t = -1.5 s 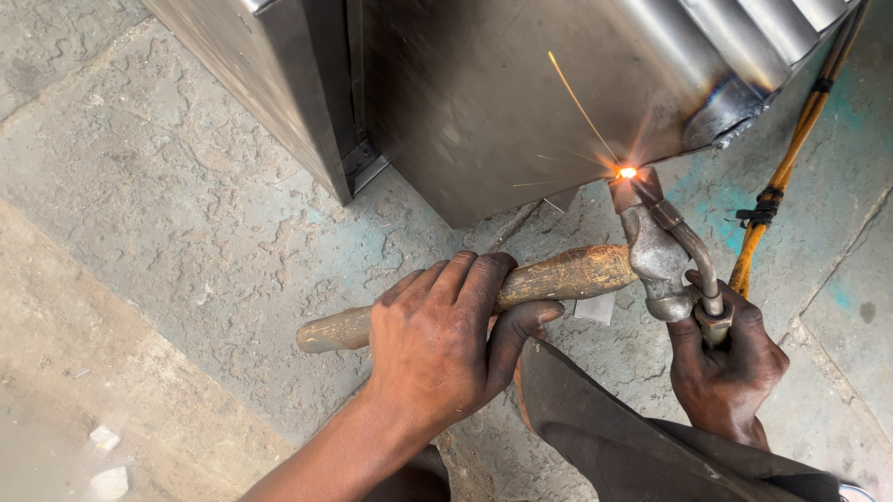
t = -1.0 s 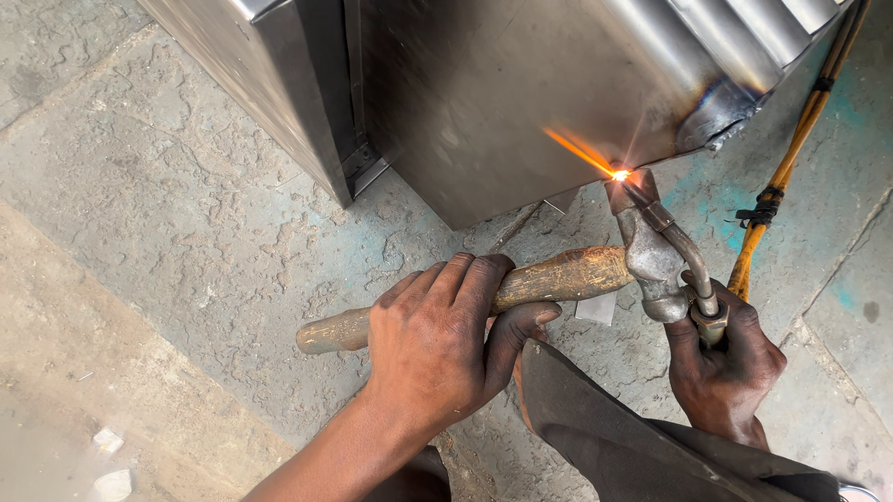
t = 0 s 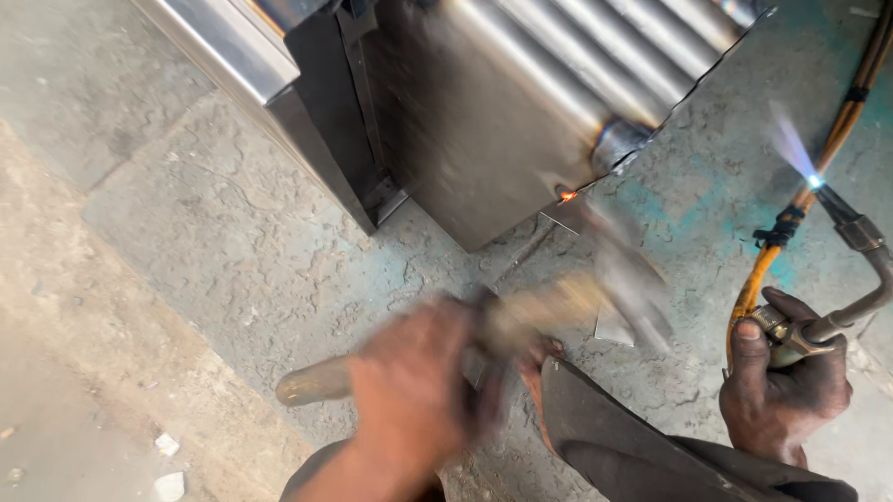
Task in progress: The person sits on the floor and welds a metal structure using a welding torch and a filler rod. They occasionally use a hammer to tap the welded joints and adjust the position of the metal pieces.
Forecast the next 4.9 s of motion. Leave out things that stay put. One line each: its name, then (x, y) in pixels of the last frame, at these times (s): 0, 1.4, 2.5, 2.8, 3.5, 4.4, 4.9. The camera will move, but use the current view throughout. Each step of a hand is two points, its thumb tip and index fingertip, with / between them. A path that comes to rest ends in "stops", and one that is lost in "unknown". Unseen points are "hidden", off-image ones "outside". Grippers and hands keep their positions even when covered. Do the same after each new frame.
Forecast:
ball-peen hammer with wooden handle: (502, 323) (272, 342) stops
gas welding torch with hose: (868, 303) (661, 309) (741, 343) (882, 168) (821, 193) (777, 200) (766, 200)
thin copper-colored filler rod: hidden (416, 339) (204, 371) (8, 401) (134, 422) (283, 363) (302, 359)
left hand: (542, 358)/(498, 307) (427, 357)/(423, 348) outside outside (358, 295)/(322, 290) (383, 296)/(350, 273) (385, 306)/(352, 276)
right hand: (748, 323)/(774, 308) (619, 360)/(653, 352) (748, 406)/(780, 393) (811, 329)/(840, 297) (802, 312)/(823, 310) (772, 306)/(797, 299) (771, 308)/(794, 303)

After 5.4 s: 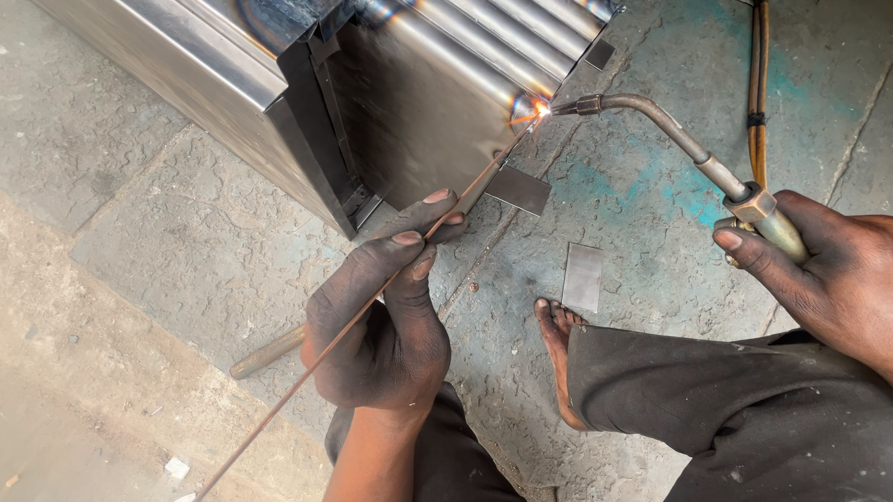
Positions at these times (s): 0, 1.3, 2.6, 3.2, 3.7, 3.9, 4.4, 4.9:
thin copper-colored filler rod: (366, 307) hidden (397, 363) (396, 362) (396, 361) (395, 360) (395, 364) (403, 367)
left hand: (424, 253)/(398, 240) (450, 313)/(435, 295) (452, 281)/(440, 263) (457, 276)/(438, 261) (460, 275)/(440, 261) (459, 276)/(440, 266) (452, 279)/(440, 266) (462, 275)/(444, 260)
right hand: (725, 245)/(746, 237) (725, 247)/(743, 242) (722, 247)/(744, 236) (727, 276)/(756, 234) (716, 271)/(750, 227) (723, 271)/(750, 228) (721, 272)/(750, 225) (709, 267)/(741, 226)

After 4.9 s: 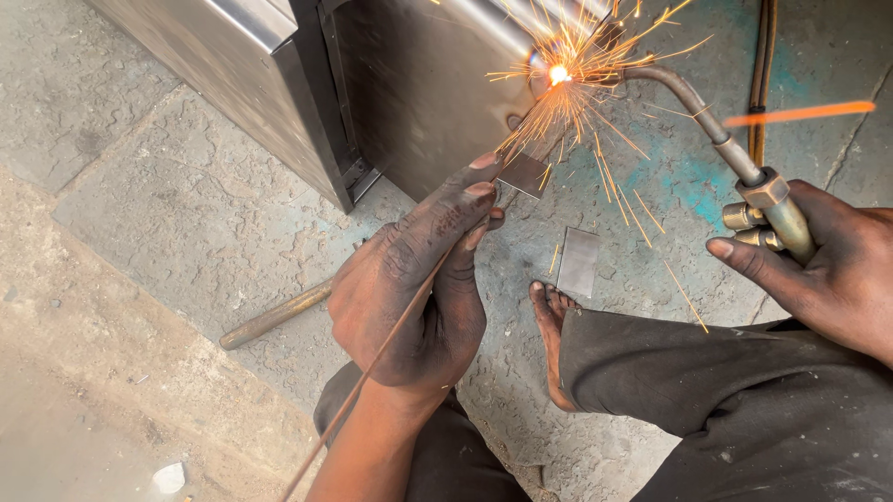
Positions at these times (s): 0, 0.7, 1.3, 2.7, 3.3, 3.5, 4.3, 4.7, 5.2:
gas welding torch with hose: (720, 138) (718, 143) (875, 26) (746, 138) (749, 137) (745, 137) (749, 135) (745, 138) (739, 139)
thin copper-colored filler rod: (417, 297) (383, 295) (334, 320) (389, 320) (388, 317) (383, 319) (381, 321) (375, 321) (365, 331)
left hand: (484, 210)/(468, 190) (460, 203)/(446, 185) (434, 210)/(424, 189) (498, 207)/(483, 188) (497, 205)/(482, 185) (492, 203)/(481, 184) (490, 200)/(479, 185) (481, 202)/(470, 186) (482, 201)/(466, 185)
right hand: (715, 251)/(750, 212) (722, 256)/(755, 217) (711, 153)/(755, 79) (745, 255)/(799, 243) (746, 255)/(801, 252) (744, 256)/(801, 251) (747, 258)/(805, 245) (747, 261)/(799, 242) (744, 259)/(799, 240)

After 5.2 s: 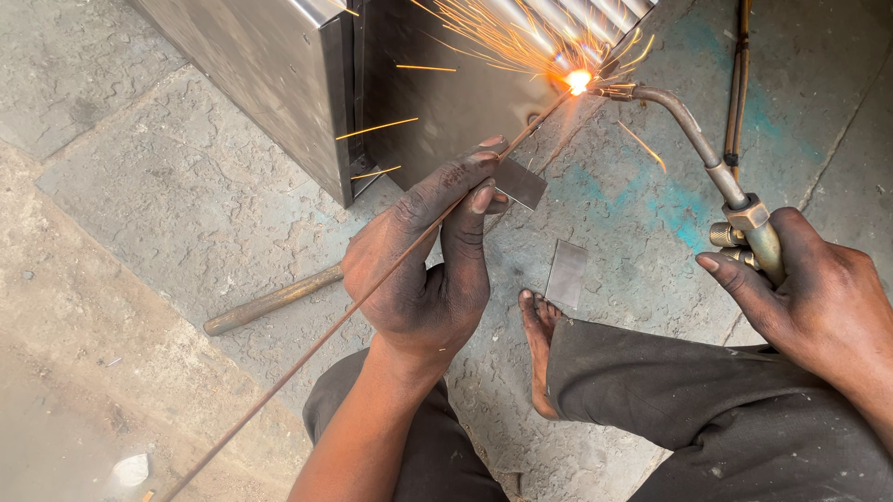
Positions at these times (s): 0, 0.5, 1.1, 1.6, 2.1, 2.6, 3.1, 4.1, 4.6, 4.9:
thin copper-colored filler rod: (371, 290) (363, 293) (352, 295) (349, 297) (345, 298) (344, 299) (344, 301) (338, 298) (340, 293) (330, 294)
left hand: (490, 180)/(478, 163) (485, 177)/(474, 160) (477, 178)/(465, 162) (476, 177)/(465, 159) (478, 174)/(464, 155) (479, 175)/(466, 152) (478, 179)/(467, 159) (490, 171)/(484, 149) (491, 168)/(483, 149) (470, 165)/(462, 144)

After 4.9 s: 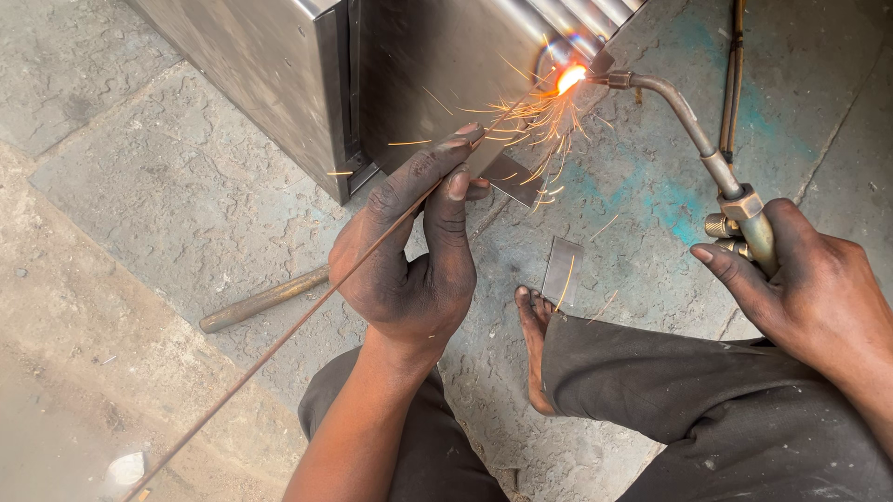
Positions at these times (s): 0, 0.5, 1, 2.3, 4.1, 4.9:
gas welding torch with hose: (707, 152) (697, 152) (690, 154) (695, 155) hidden (635, 186)
thin copper-colored filler rod: (328, 294) (318, 295) (339, 290) (361, 314) (533, 182) (510, 175)
left hand: (460, 165)/(450, 146) (459, 164)/(448, 146) (463, 164)/(459, 144) (423, 242)/(415, 212) (549, 156)/(519, 186) (523, 177)/(500, 182)
right hand: (700, 260)/(751, 245) (696, 264)/(749, 245) (691, 261)/(737, 245) (721, 234)/(721, 216) unknown

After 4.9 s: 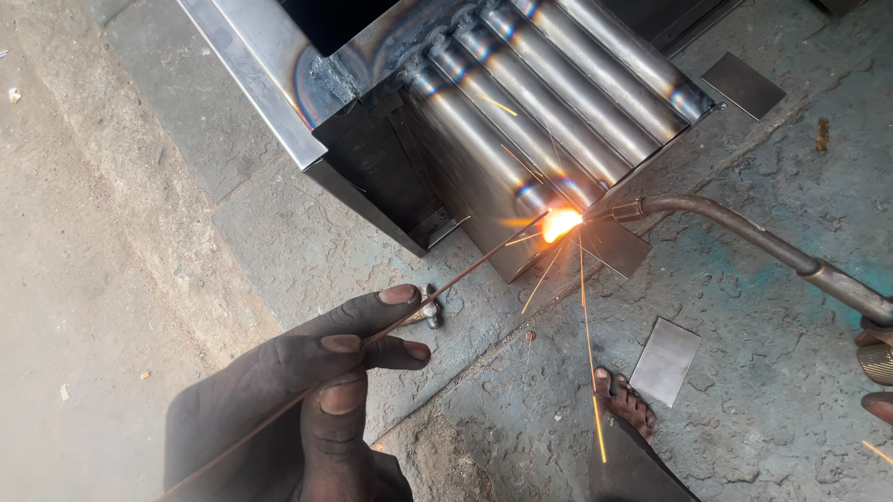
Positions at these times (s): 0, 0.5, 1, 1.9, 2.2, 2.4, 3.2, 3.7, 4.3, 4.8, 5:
gas welding torch with hose: (809, 266) (791, 266) (843, 208) (664, 383) (677, 368) (686, 362) (694, 362) stops
thin copper-colored filler rod: (356, 350) (336, 356) (340, 359) (436, 356) (440, 363) (436, 364) (435, 370) (438, 375) (446, 374) (438, 373) (433, 380)
left hand: (342, 365)/(365, 346) (332, 370)/(361, 334) (342, 377)/(347, 356) (419, 403)/(416, 379) (431, 392)/(432, 367) (425, 389)/(429, 368) (424, 396)/(427, 383) (423, 401)/(428, 386) (434, 402)/(434, 381) (430, 410)/(424, 382) (433, 411)/(424, 391)
right hand: (817, 388)/(826, 331) (811, 390)/(823, 326) (793, 386)/(827, 342) (672, 415)/(708, 397) (670, 405)/(707, 387) (671, 404)/(710, 387) stops

